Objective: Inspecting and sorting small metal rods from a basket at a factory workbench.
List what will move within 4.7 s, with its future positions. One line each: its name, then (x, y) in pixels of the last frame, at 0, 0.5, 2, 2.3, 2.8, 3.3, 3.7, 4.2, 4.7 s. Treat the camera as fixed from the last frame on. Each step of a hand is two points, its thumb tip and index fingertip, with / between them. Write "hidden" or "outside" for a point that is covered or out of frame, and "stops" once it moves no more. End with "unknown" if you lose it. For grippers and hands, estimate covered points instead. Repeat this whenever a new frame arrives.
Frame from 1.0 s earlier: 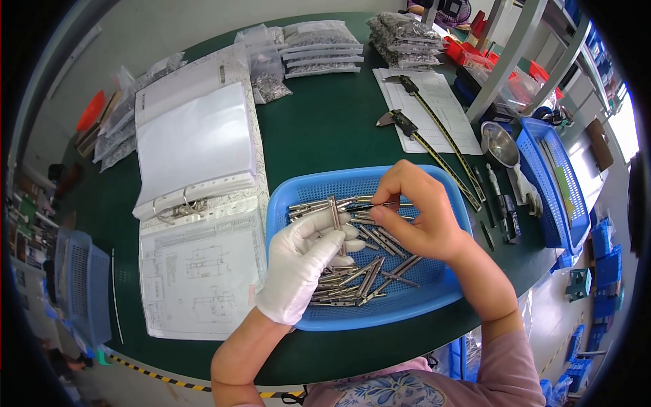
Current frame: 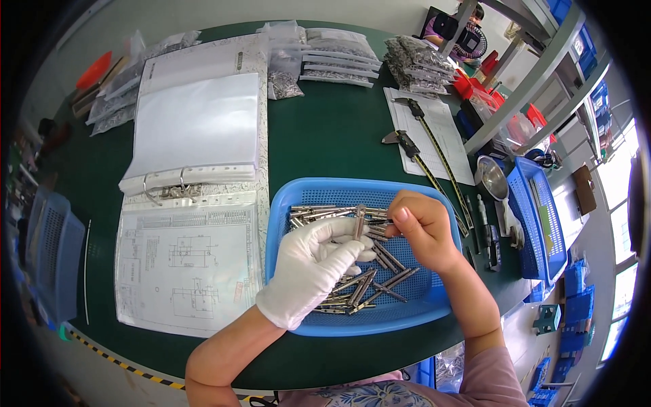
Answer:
silver metal rod: (359, 226) (355, 224) (350, 228) (346, 229) (340, 231) (333, 222) (332, 220) (334, 222) (344, 231)
black-handled plug gauge: (389, 220) (385, 220) (372, 228) (369, 228) (375, 228) (362, 219) (362, 218) (366, 219) (378, 227)
left hand: (358, 243)/(362, 228) (360, 244)/(366, 232) (354, 246)/(358, 234) (350, 248)/(354, 234) (344, 247)/(349, 235) (339, 240)/(345, 229) (338, 240)/(344, 228) (341, 240)/(346, 229) (349, 246)/(351, 232)
right hand: (388, 220)/(390, 224) (390, 210)/(390, 222) (373, 228)/(383, 225) (369, 230)/(377, 237) (363, 236)/(368, 228) (371, 219)/(378, 224) (371, 220)/(378, 232) (370, 224)/(371, 218) (363, 230)/(365, 225)

